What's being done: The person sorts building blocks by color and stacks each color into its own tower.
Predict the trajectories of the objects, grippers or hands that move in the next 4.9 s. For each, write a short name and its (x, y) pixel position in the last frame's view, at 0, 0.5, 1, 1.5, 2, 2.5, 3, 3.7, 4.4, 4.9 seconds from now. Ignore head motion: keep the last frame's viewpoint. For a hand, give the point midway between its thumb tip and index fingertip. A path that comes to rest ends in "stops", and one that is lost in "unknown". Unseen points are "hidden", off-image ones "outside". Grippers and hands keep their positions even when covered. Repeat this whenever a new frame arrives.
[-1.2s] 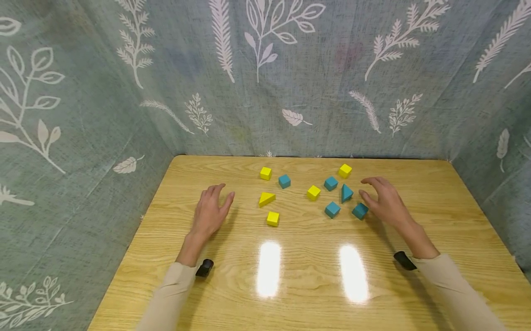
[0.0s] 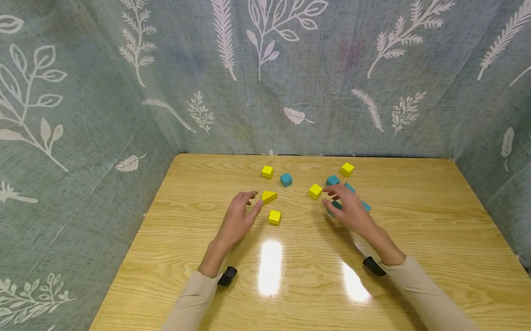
yellow cube block: (275, 217) (275, 217) (275, 217) (277, 217) (280, 222) (284, 233) (283, 241) (280, 243) stops
left hand: (254, 199) (263, 205) (268, 213) (270, 218) (274, 223) (277, 234) (278, 244) (275, 248) stops
right hand: (317, 197) (301, 203) (288, 212) (278, 217) (277, 225) (281, 236) (280, 246) (275, 248) (295, 207) (309, 190)

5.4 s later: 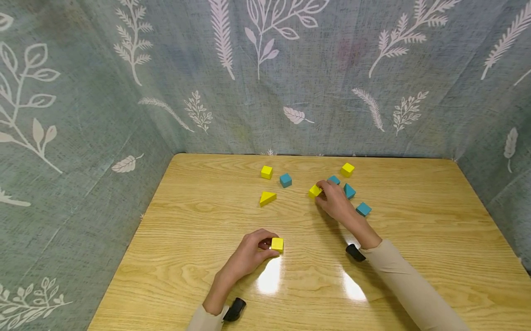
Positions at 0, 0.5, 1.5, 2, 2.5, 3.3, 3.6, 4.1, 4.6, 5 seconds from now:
yellow cube block: (315, 191) (311, 199) (298, 228) (292, 243) (288, 246) stops
right hand: (311, 192) (307, 199) (293, 231) (287, 245) (283, 249) (290, 219) (298, 208) (312, 191) (325, 174) (334, 169)

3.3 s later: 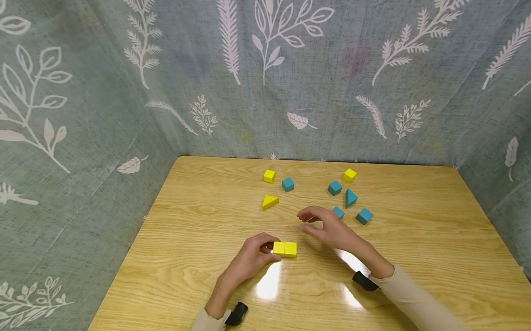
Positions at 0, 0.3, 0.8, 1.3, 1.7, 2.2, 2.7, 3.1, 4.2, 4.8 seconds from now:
yellow cube block: (349, 175) (349, 175) (349, 175) (349, 175) (349, 175) (349, 174) (348, 175) (349, 175) (335, 192) (324, 206)
right hand: (292, 223) (301, 212) (314, 195) (328, 179) (336, 173) (343, 173) (343, 174) (345, 174) (330, 193) (318, 207)

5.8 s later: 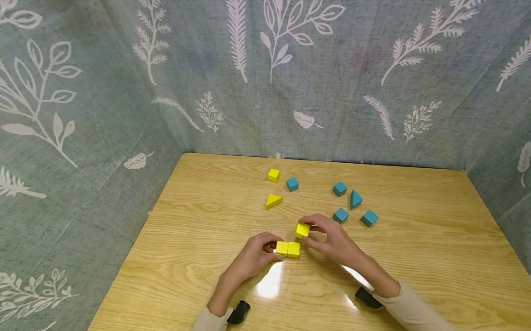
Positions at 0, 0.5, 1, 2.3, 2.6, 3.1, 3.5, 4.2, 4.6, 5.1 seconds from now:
yellow cube block: (302, 231) (288, 242) (282, 246) stops
yellow cube block: (274, 175) (274, 175) (274, 175) (274, 175) (274, 175) (274, 175) (274, 175) (275, 177) (277, 178) (283, 184)
right hand: (295, 232) (280, 243) (275, 247) (284, 191) (281, 183) (272, 176) (266, 174) (266, 179) (268, 180) (275, 187)

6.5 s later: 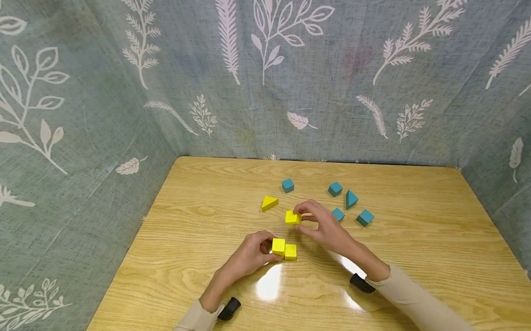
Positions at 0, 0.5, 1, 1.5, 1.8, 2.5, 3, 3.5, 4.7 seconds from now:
yellow cube block: (293, 218) (293, 237) (291, 246) stops
right hand: (288, 221) (288, 241) (285, 250) (284, 251) (284, 251) (280, 233) (275, 213) (268, 203) (265, 206)

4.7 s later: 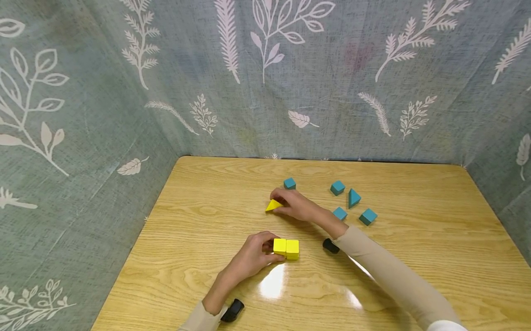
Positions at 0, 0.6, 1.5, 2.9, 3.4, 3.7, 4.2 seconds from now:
yellow triangular block: (274, 205) (279, 212) (288, 230) (286, 244) stops
left hand: (278, 253) (277, 253) (278, 253) (278, 254) (279, 253) (281, 249) (289, 243)
right hand: (266, 206) (271, 214) (280, 232) (279, 249) (278, 249) (279, 247) (292, 242)

